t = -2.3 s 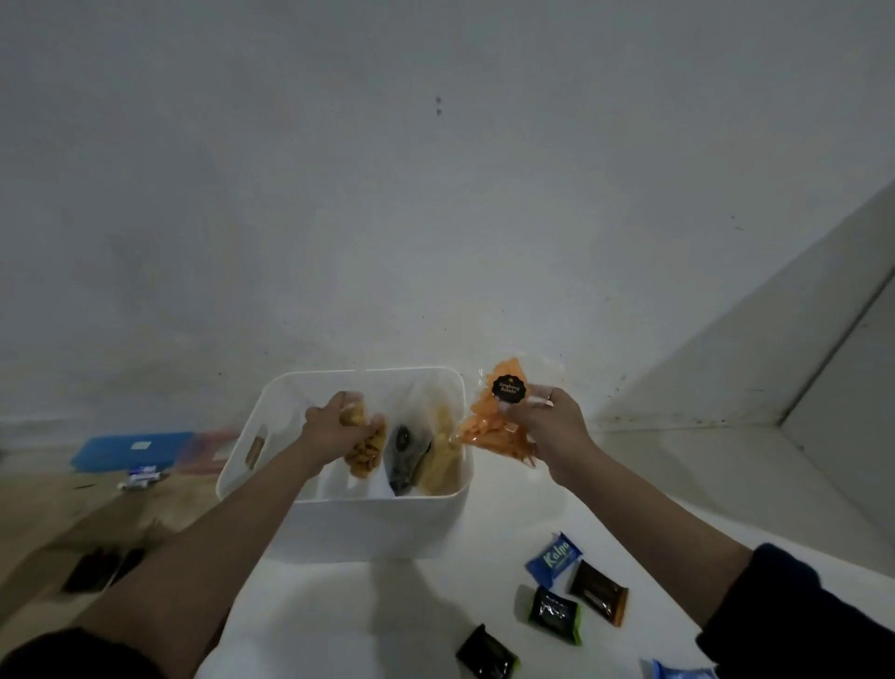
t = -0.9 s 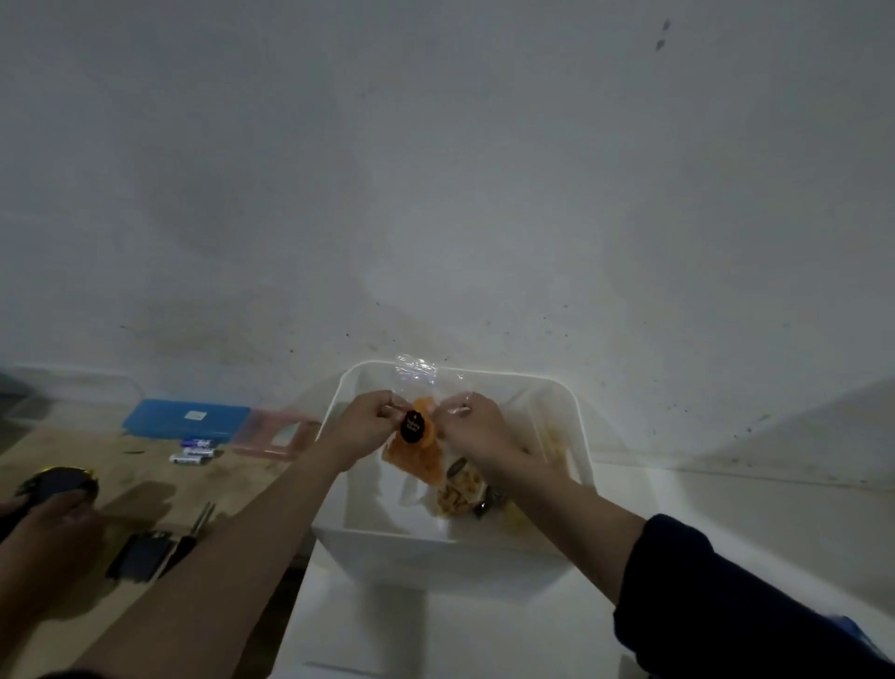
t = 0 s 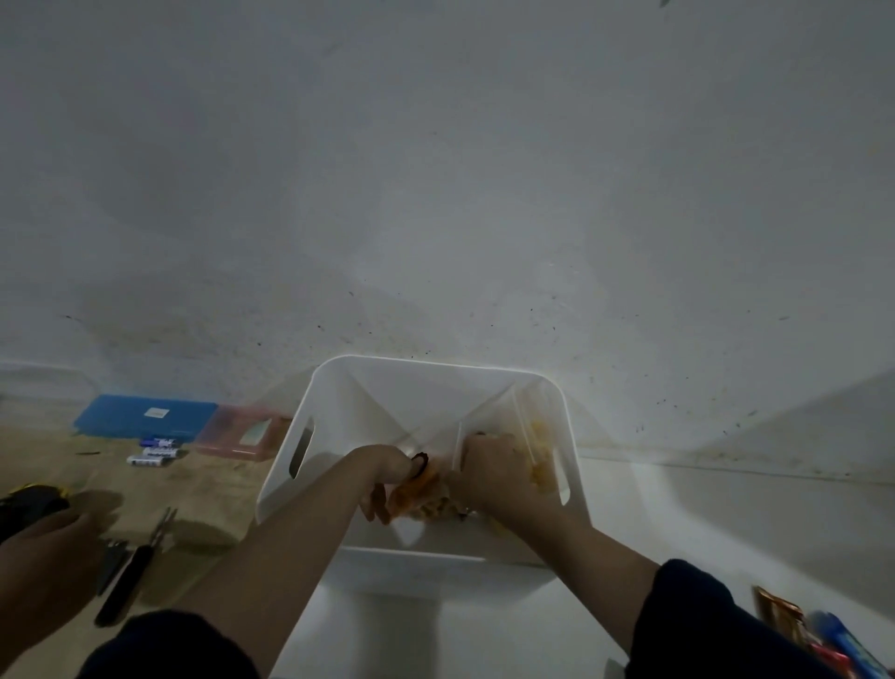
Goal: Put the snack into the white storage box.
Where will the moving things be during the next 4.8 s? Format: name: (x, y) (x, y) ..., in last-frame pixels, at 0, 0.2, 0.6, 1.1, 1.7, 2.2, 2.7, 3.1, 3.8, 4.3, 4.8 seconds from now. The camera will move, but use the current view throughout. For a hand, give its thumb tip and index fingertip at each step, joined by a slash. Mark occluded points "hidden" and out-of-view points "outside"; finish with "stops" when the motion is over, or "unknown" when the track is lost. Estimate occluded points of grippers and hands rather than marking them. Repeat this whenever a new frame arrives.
clear bag of brown snacks: (445, 504) (440, 502) (444, 493) (473, 509) stops
clear bag of orange snacks: (413, 487) (414, 483) (419, 473) (419, 512) (452, 504) stops
clear tub of light blue packets: hidden hidden hidden hidden outside outside outside outside outside outside (808, 623)
left hand: (427, 460)/(393, 490) (429, 455)/(403, 481) (427, 445)/(411, 462) (475, 444)/(461, 467) outside outside outside outside outside outside outside/(776, 678)
right hand: (443, 471)/(464, 454) (448, 465)/(457, 471) (460, 447)/(468, 460) (502, 475)/(508, 459) outside outside outside outside outside outside outside

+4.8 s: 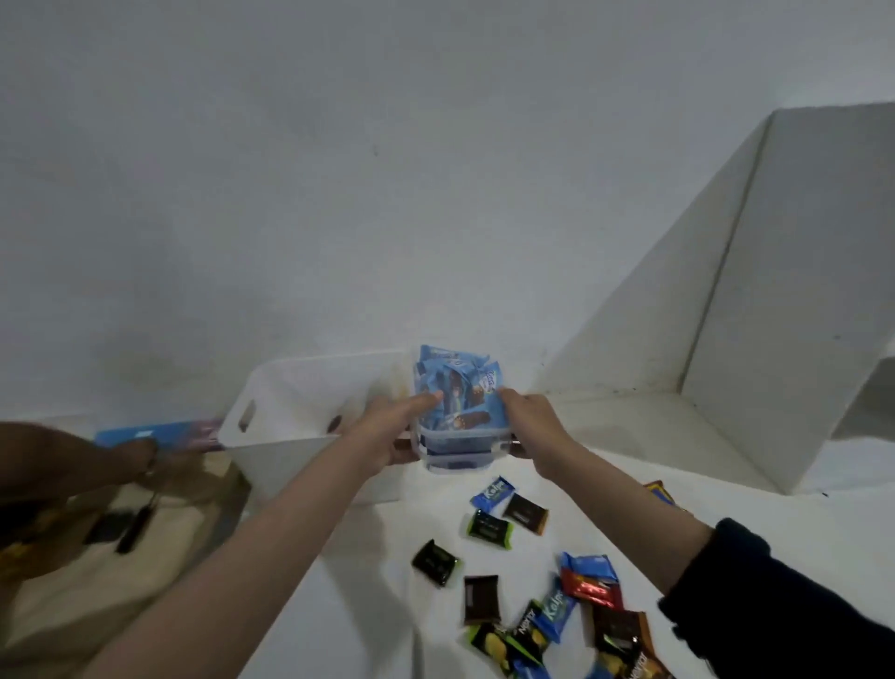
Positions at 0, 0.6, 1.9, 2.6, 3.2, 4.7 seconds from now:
clear tub of light blue packets: (460, 392) (294, 398) (295, 434) (295, 420) stops
clear tub of red and blue bars: (460, 451) (272, 425) hidden hidden hidden hidden
handful of black and green snack packets: (489, 627) (489, 627) (489, 627) (489, 627) outside (494, 613)
handful of blue, brown and red snack packets: (618, 637) (618, 637) (618, 637) (618, 637) (624, 666) (603, 586)
left hand: (445, 399)/(437, 409) (276, 380)/(258, 391) (294, 427)/(293, 414) (424, 555)/(412, 532) outside (502, 608)/(504, 596)
right hand: (499, 391)/(493, 413) (305, 397)/(294, 401) (312, 403)/(309, 416) (483, 552)/(493, 525) outside/(628, 642) (590, 593)/(608, 589)

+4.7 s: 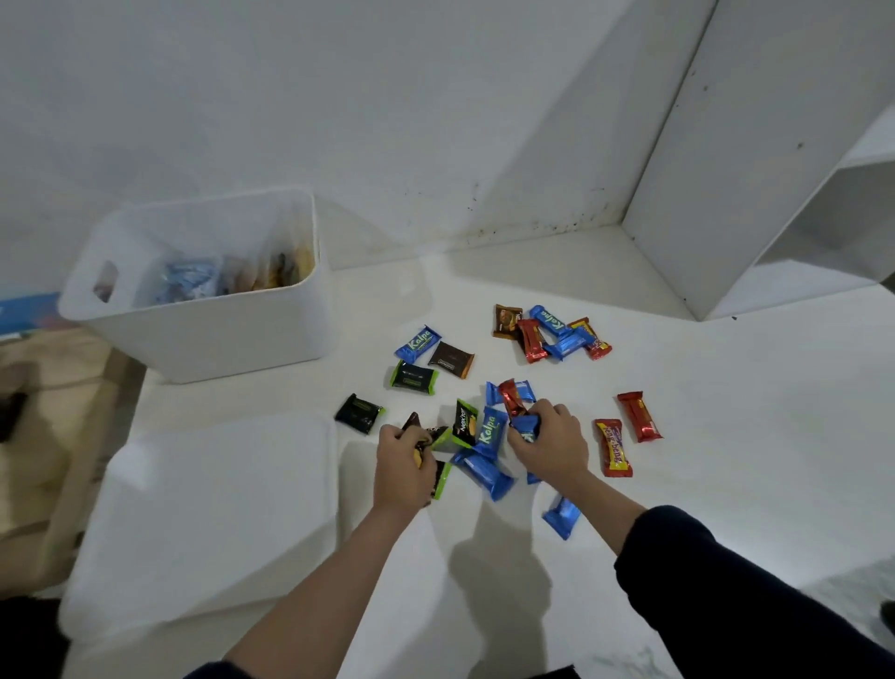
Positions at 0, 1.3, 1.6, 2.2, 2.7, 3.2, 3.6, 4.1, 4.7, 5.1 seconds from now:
handful of black and green snack packets: (424, 451) (220, 269) hidden hidden hidden hidden hidden hidden hidden hidden
handful of blue, brown and red snack packets: (524, 420) (255, 246) (251, 265) hidden hidden hidden hidden hidden hidden hidden
bunch of dark packets with blue Kalpa bar: (414, 377) (414, 377) (414, 377) (414, 377) (414, 377) (432, 404) (442, 387) stops
bunch of red and blue snack bars: (548, 339) (548, 339) (548, 339) (548, 339) (548, 339) (548, 339) (549, 329) (533, 344) (529, 349) (533, 357)
left hand: (427, 449)/(429, 439) (230, 256)/(230, 252) (212, 258)/(210, 254) (382, 444)/(371, 423) (434, 451)/(392, 429) (496, 418)/(417, 381) (507, 398)/(454, 354) (501, 387)/(460, 367) (480, 393)/(457, 383) (465, 402)/(452, 391)
right hand: (511, 427)/(528, 422) (231, 240)/(251, 227) (248, 234)/(261, 217) (443, 423)/(455, 405) (548, 462)/(606, 443) (543, 404)/(589, 357) (525, 383)/(534, 322) (521, 368)/(529, 336) (514, 365)/(518, 335) (523, 371)/(527, 355)

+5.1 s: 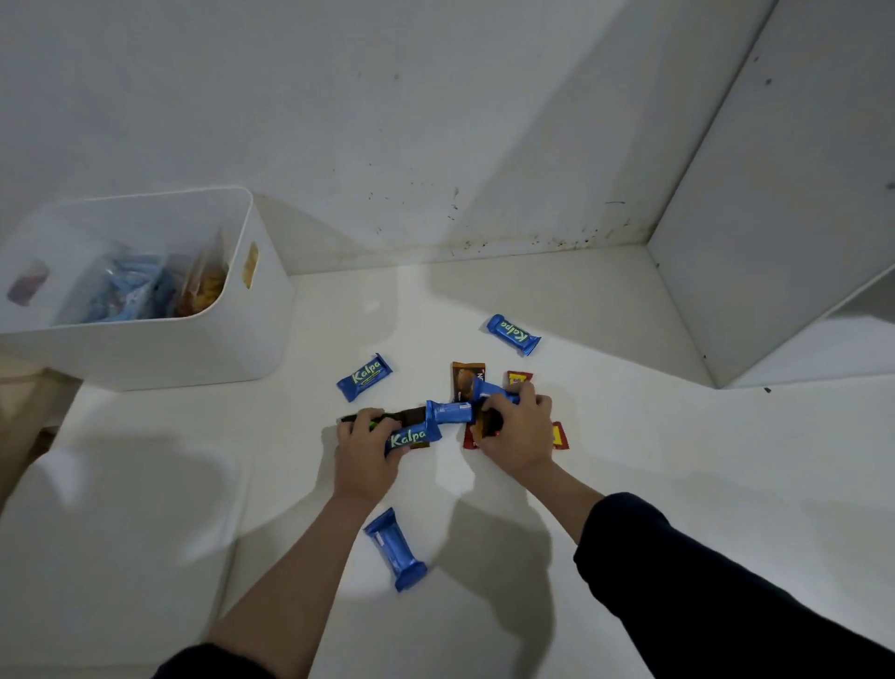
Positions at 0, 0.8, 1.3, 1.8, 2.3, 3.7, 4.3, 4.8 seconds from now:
bunch of dark packets with blue Kalpa bar: (396, 428) (290, 322) (188, 292) hidden hidden hidden hidden hidden
bunch of red and blue snack bars: (496, 409) (326, 318) (161, 269) hidden hidden hidden hidden hidden
small bunch of blue Kalpa and red bars: (364, 377) (364, 377) (364, 377) (364, 377) (364, 377) (376, 359) (407, 385) (414, 413)
handful of blue, gold and red snack bars: hidden hidden hidden hidden (445, 412) (487, 368) (490, 388) (497, 406)
left hand: (405, 454)/(393, 438) (245, 346)/(227, 330) (113, 247)/(119, 273) (91, 277)/(109, 299) (301, 495)/(296, 464) (446, 385)/(384, 348) (411, 392)/(397, 388) (411, 427)/(406, 403)
right hand: (477, 428)/(485, 408) (278, 329)/(303, 304) (65, 215)/(153, 250) (165, 227)/(173, 251) (353, 454)/(397, 430) (467, 412)/(459, 350) (472, 404)/(487, 375) (482, 414)/(495, 398)

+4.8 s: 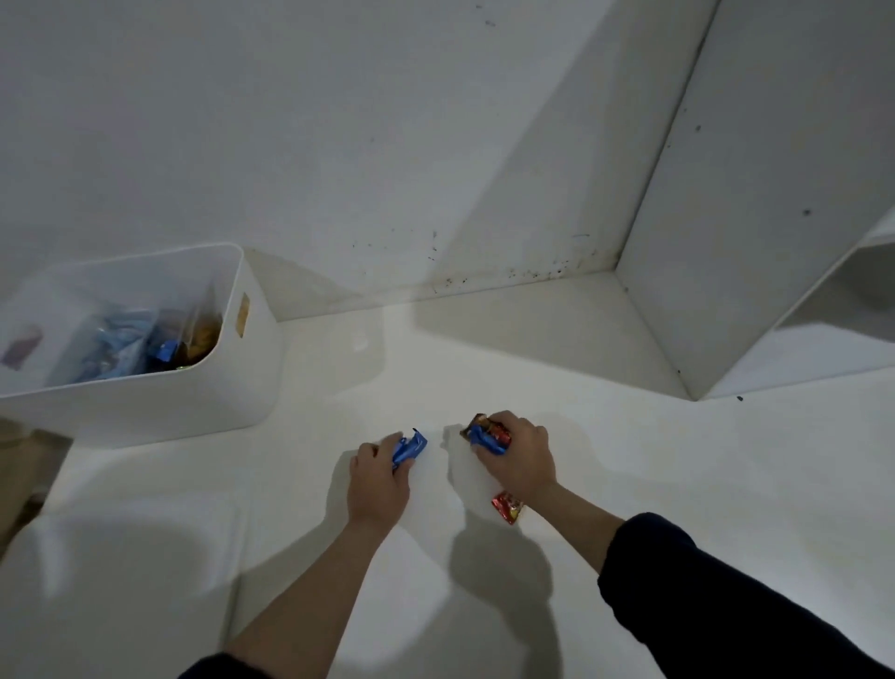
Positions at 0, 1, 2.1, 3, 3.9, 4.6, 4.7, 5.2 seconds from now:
white box lid: (119, 588) (119, 588) (119, 588) (119, 588) (94, 616) (81, 613) (59, 602) (11, 394)
small bunch of blue Kalpa and red bars: (407, 448) (161, 340) hidden hidden hidden hidden hidden hidden
handful of blue, gold and red snack bars: (487, 434) (182, 341) (178, 351) (178, 351) (178, 351) (178, 351) (178, 351) hidden
red and yellow snack bar: (506, 507) hidden (488, 505) (294, 498) hidden hidden hidden hidden
left hand: (404, 462)/(398, 438) (88, 301)/(117, 311) (207, 559)/(169, 522) (210, 557)/(170, 516) (120, 575)/(90, 556) (7, 676)/outside outside outside
right hand: (472, 443)/(484, 427) (101, 273)/(181, 306) (407, 521)/(494, 507) (329, 490)/(335, 495) (211, 498)/(226, 475) (195, 589)/(241, 538) (179, 581)/(229, 521) (146, 390)/(174, 373)

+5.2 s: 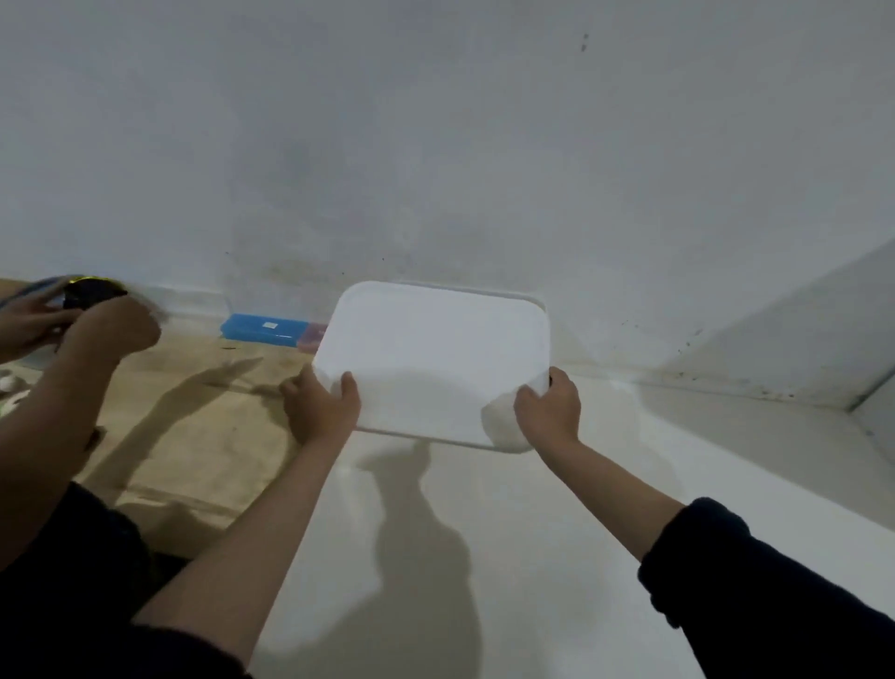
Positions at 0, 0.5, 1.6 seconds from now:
white box lid: (436, 364) (457, 324) (458, 325)
left hand: (349, 375)/(315, 369) (394, 334)/(354, 325) (379, 339)/(349, 331)
right hand: (524, 391)/(533, 384) (542, 346)/(555, 335) (542, 346)/(546, 342)

